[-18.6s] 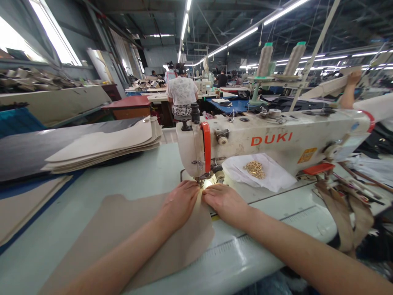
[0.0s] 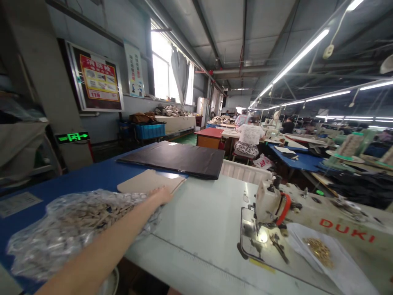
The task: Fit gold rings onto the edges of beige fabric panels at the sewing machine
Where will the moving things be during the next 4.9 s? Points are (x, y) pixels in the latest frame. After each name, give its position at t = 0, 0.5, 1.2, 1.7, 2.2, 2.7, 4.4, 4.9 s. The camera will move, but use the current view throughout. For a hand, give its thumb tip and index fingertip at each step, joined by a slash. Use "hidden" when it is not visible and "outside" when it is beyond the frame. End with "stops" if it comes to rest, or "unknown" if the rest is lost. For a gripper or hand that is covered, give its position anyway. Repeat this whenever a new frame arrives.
beige fabric panel: (149, 182) (153, 181) (197, 241) (201, 246) (203, 241) (203, 245) (213, 240) (229, 229)
left hand: (174, 193)/(169, 187) (169, 182)/(166, 186) (246, 270)/(248, 268) (222, 248)/(222, 228) stops

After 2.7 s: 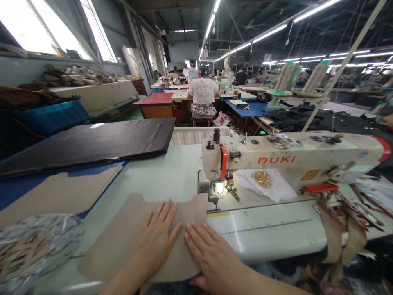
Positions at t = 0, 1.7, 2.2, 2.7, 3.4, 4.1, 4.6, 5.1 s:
beige fabric panel: (146, 242) (151, 236) (168, 214) (170, 208) (160, 214) (154, 223) (143, 237) (143, 237)
small beige fabric tab: hidden hidden (200, 232) (201, 210) (192, 204) (194, 204) (204, 207) (202, 208)
small gold ring: hidden hidden hidden hidden hidden (249, 188) (211, 207) (206, 208)
right hand: (187, 287)/(185, 236) (203, 262)/(202, 221) (206, 237)/(200, 229) (243, 198)/(239, 202) (250, 173)/(251, 174) (249, 190)/(249, 186) (212, 213)/(212, 207) (206, 210)/(206, 209)

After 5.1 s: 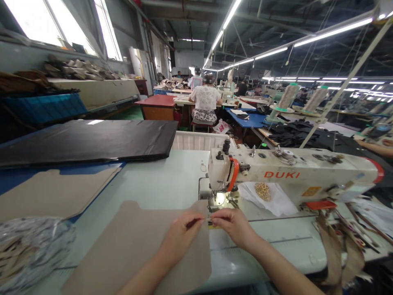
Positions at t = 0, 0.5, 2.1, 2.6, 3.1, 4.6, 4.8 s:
small beige fabric tab: (204, 219) (206, 222) hidden (205, 225) (201, 230) (209, 233) (214, 223)
small gold ring: (209, 219) (210, 222) hidden (208, 223) (202, 229) (211, 232) (210, 222)
right hand: (210, 221)/(209, 220) (212, 221)/(213, 219) (210, 225)/(209, 219) (204, 226)/(208, 222) (205, 234)/(205, 235) (214, 234)/(212, 239) (217, 225)/(217, 227)

